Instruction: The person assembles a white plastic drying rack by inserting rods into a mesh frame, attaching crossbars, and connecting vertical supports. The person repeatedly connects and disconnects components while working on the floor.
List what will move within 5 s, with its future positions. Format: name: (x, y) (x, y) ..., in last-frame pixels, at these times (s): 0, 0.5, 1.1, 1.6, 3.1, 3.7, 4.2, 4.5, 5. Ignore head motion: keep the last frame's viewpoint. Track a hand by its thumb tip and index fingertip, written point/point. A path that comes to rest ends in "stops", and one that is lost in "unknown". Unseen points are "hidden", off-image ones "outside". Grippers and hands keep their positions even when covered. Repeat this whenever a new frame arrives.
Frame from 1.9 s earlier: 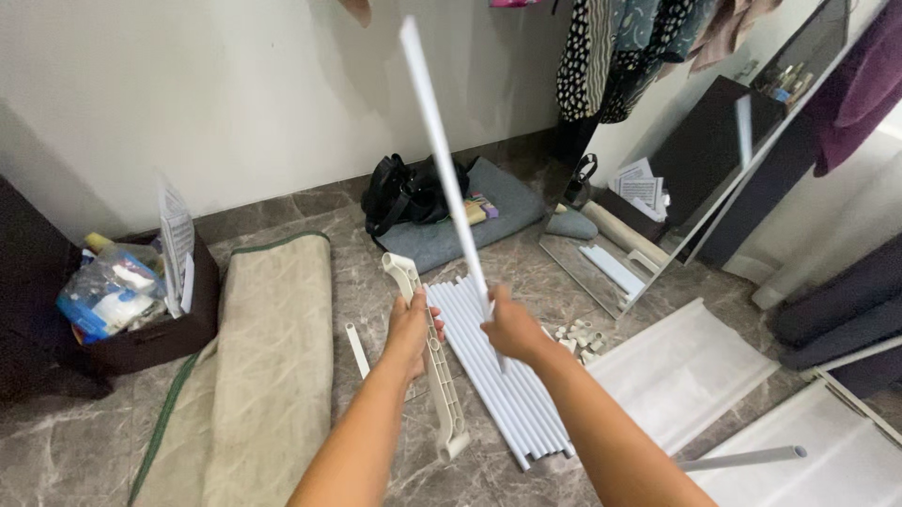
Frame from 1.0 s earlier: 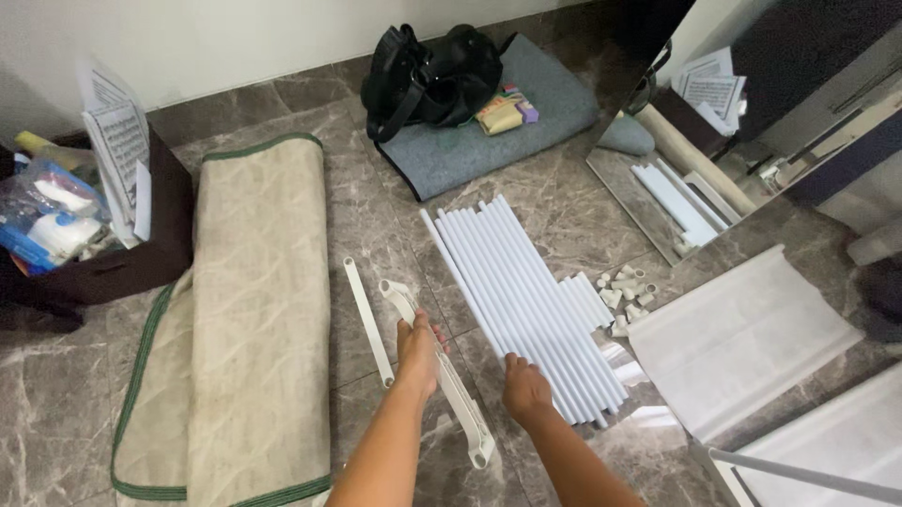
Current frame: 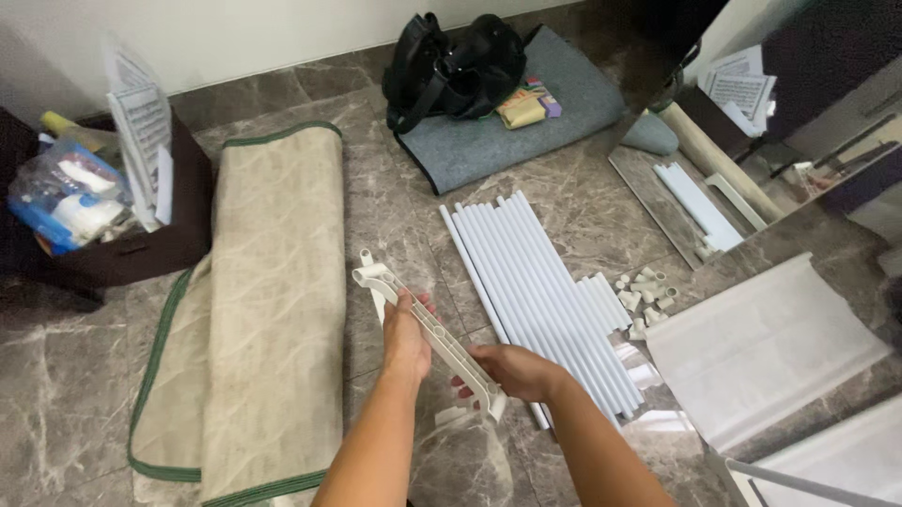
white plastic side bracket: (434, 338) (427, 291) (401, 303) (399, 302) hidden hidden hidden hidden hidden
white rack frame with fabric shelf: (839, 462) (839, 462) (839, 462) (839, 462) (839, 462) (825, 447) (863, 413) (874, 404) (875, 402)
short white rod: (810, 483) (810, 483) (810, 483) (810, 483) (810, 483) outside outside outside outside
left hand: (403, 291)/(411, 291) (378, 327)/(382, 327) (383, 336)/(405, 342) (387, 334)/(397, 343) outside outside outside outside outside
right hand: (474, 350)/(461, 365) (442, 334)/(450, 319) (418, 346)/(419, 316) (420, 350)/(415, 320) outside outside outside outside outside

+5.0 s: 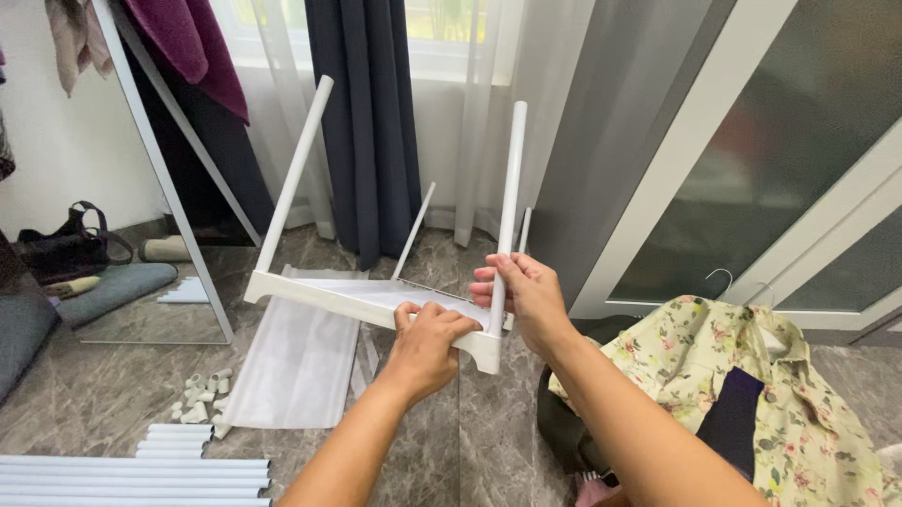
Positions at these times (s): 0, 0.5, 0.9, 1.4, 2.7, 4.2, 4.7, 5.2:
white rack frame with fabric shelf: (383, 307) (382, 307) (381, 308) (383, 306) (422, 309) (523, 323) (532, 319) (532, 319)
short white rod: (507, 218) (502, 211) (503, 212) (509, 211) (472, 263) (423, 259) (429, 242) (428, 235)
short white rod: (295, 175) (287, 180) (285, 183) (289, 180) (337, 186) (410, 234) (417, 220) (416, 214)
short white rod: (414, 230) (414, 231) (410, 231) (411, 230) (406, 232) (380, 263) stops
short white rod: (523, 237) (523, 231) (520, 230) (522, 230) (512, 241) (486, 248) stops
left hand: (449, 350)/(478, 331) (451, 348)/(477, 328) (454, 348)/(478, 328) (453, 347)/(479, 328) (368, 322)/(295, 258) (430, 370)/(429, 346) (425, 344)/(430, 332) (432, 350)/(432, 344)
right hand: (503, 256)/(489, 261) (498, 248)/(488, 256) (497, 248)/(492, 253) (502, 245)/(492, 251) (498, 328)/(511, 306) (394, 274)/(405, 284) (411, 258)/(402, 251) (407, 255)/(407, 256)

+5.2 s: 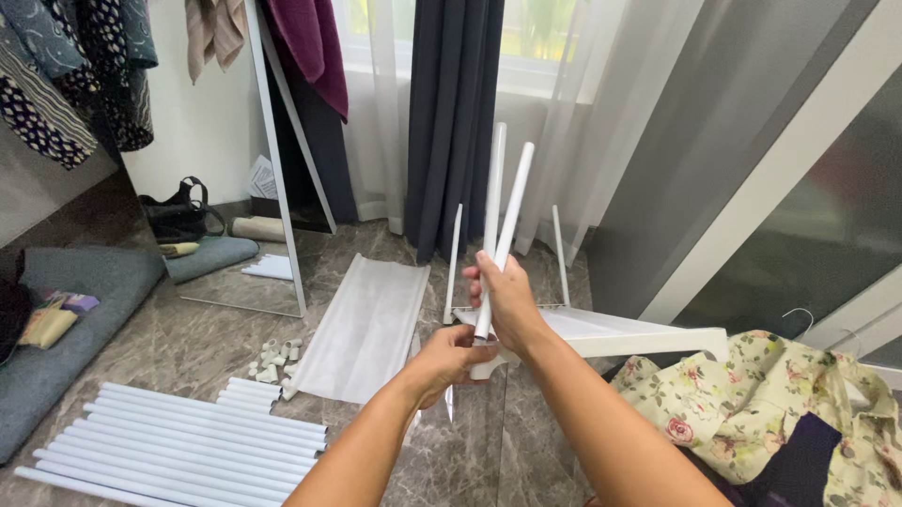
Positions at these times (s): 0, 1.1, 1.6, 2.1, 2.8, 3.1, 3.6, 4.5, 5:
white rack frame with fabric shelf: (599, 334) (602, 343) (607, 345) (601, 333) (600, 338) (604, 335) (592, 341) (505, 364) (509, 346)
short white rod: (505, 239) (511, 216) (514, 219) (498, 238) (509, 224) (504, 227) (510, 219) (461, 334) (416, 337)
short white rod: (493, 218) (496, 220) (497, 219) (486, 214) (498, 211) (492, 213) (495, 212) (450, 334) (404, 340)
short white rod: (454, 261) (459, 264) (461, 265) (452, 263) (459, 257) (457, 263) (460, 256) (477, 220) (487, 220)
short white rod: (561, 256) (565, 262) (565, 266) (555, 262) (561, 260) (558, 261) (564, 258) (583, 248) (603, 254)
left hand: (496, 350)/(495, 344) (491, 350)/(488, 343) (492, 344)/(491, 340) (488, 339)/(487, 329) (489, 338)/(488, 329) (493, 340)/(491, 331) (487, 364)/(489, 351) (409, 424)/(409, 410) (398, 421)/(401, 396)
right hand: (483, 256)/(482, 257) (488, 237)/(487, 252) (487, 237)/(479, 248) (478, 249)/(476, 266) (476, 249)/(476, 263) (478, 248)/(482, 266) (491, 234)/(490, 256) (465, 374)/(476, 378) (434, 380)/(438, 378)

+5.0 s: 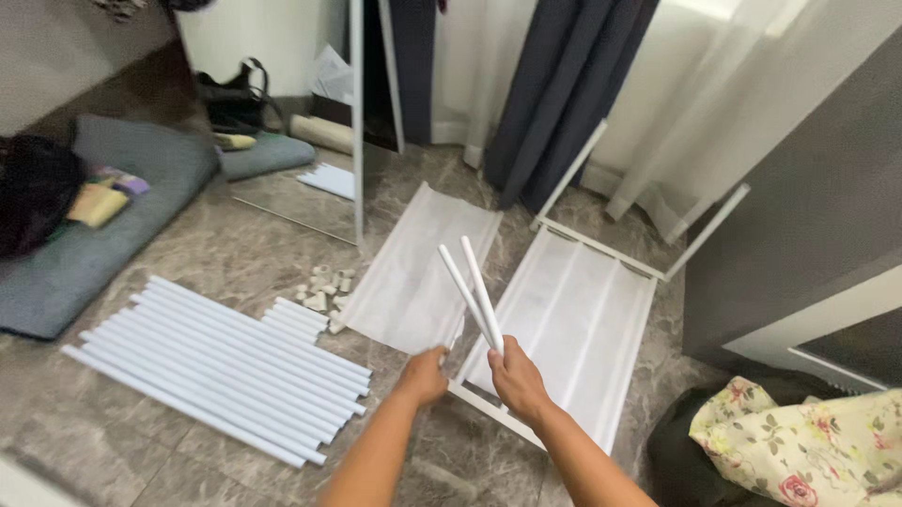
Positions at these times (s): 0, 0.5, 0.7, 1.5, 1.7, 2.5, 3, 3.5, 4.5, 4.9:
white rack frame with fabric shelf: (567, 345) (567, 345) (567, 345) (567, 345) (567, 345) (567, 345) (567, 345) (567, 345) (621, 330) (599, 287)
short white rod: (483, 300) (163, 336) (25, 448) (117, 441) (120, 436) (121, 432) (130, 422) (154, 429) stops
short white rod: (469, 301) (150, 349) (14, 462) (111, 451) (114, 446) (116, 441) (124, 429) (143, 438) stops
short white rod: (569, 173) (569, 173) (569, 173) (569, 173) (569, 173) (569, 173) (569, 173) (569, 173) (516, 204) (529, 200)
short white rod: (708, 231) (708, 231) (708, 231) (708, 231) (708, 231) (708, 231) (708, 231) (708, 231) (636, 242) (633, 229)
left hand: (440, 377)/(446, 351) (271, 291)/(263, 282) (182, 365)/(176, 360) (218, 447)/(222, 427) (220, 449)/(222, 428) (224, 446)/(216, 430) (234, 443)/(222, 416) (355, 385)/(365, 360) (485, 330)/(483, 268) (546, 256)/(547, 231)
right hand: (493, 352)/(496, 347) (291, 372)/(298, 312) (210, 446)/(211, 380) (235, 459)/(243, 420) (241, 455)/(241, 425) (254, 462)/(230, 433) (268, 440)/(242, 425) (422, 373)/(421, 365) (533, 308)/(525, 299) (870, 286)/(850, 249)

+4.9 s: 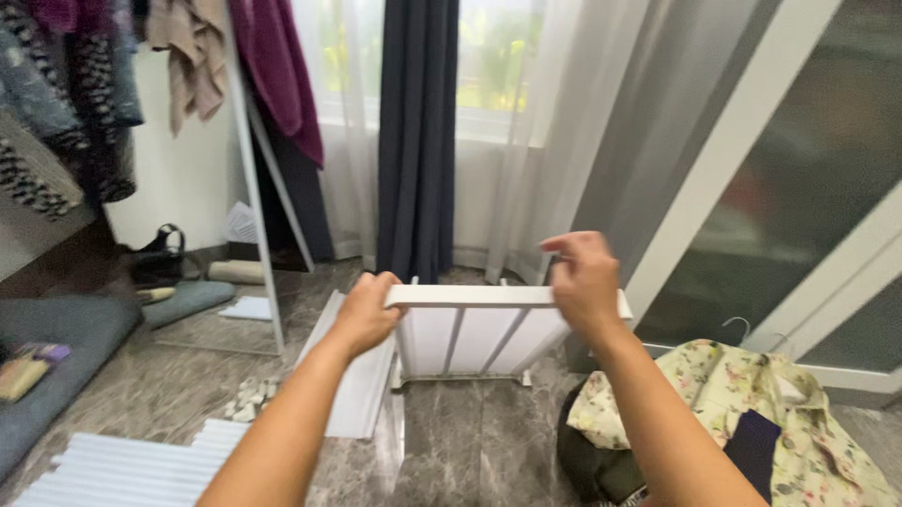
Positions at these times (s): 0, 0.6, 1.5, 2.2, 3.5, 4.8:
white rack frame with fabric shelf: (479, 331) (463, 342) (425, 355) (338, 415) (374, 386) (400, 335)
short white rod: (414, 282) (382, 432) hidden hidden hidden (548, 289)
short white rod: (503, 283) (525, 416) (536, 333) (509, 358) (519, 313) (579, 261)
left hand: (403, 307)/(399, 290) (384, 283)/(376, 267) (427, 261)/(442, 235) (372, 266)/(331, 265) (293, 248)/(278, 266) (383, 318)/(387, 323)
right hand: (567, 266)/(551, 250) (554, 275)/(552, 272) (467, 259)/(458, 262) (345, 287)/(332, 278) (422, 344)/(422, 331) (579, 251)/(575, 262)

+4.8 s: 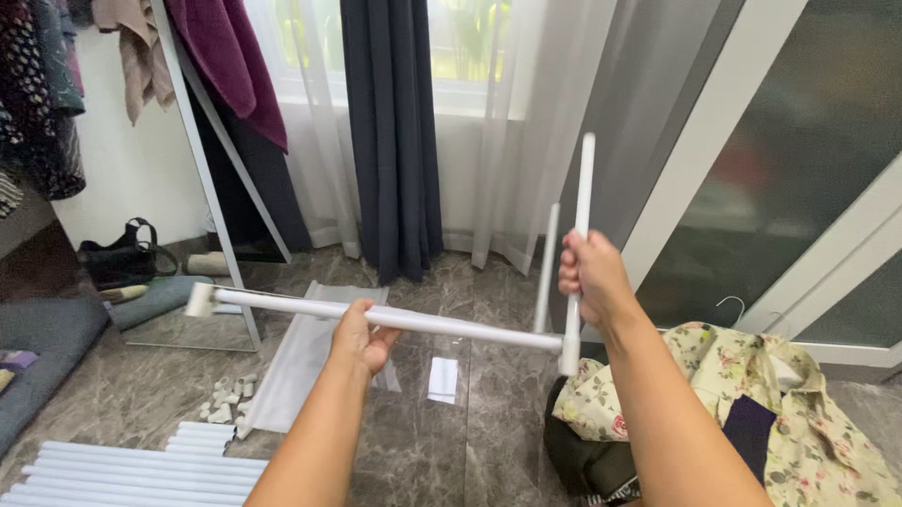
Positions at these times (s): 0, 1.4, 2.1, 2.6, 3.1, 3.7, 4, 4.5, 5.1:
white rack frame with fabric shelf: (388, 321) (436, 335) (360, 320) (378, 329) (386, 320) (419, 328) (433, 337) (533, 345) (544, 350)
short white rod: (547, 268) (549, 230) (510, 237) (506, 225) (461, 261) (478, 295) (494, 309) (470, 242) (430, 239)
short white rod: (579, 237) (329, 211) (287, 191) (308, 190) (329, 185) (352, 195) (360, 206) (407, 230) (435, 214)
left hand: (369, 304)/(375, 308) (326, 293)/(333, 295) (505, 371)/(479, 344) (484, 397)/(458, 368) (507, 398)/(455, 326) (380, 296)/(338, 275) (348, 303)/(321, 290) (408, 325)/(413, 337) (435, 350)/(435, 342)
right hand: (573, 229)/(569, 241) (550, 262)/(551, 265) (498, 254)/(492, 272) (495, 237)/(496, 253) (456, 320)/(467, 298) (488, 364)/(495, 332) (511, 370)/(516, 343) (462, 263)/(470, 253) (426, 248)/(429, 250)

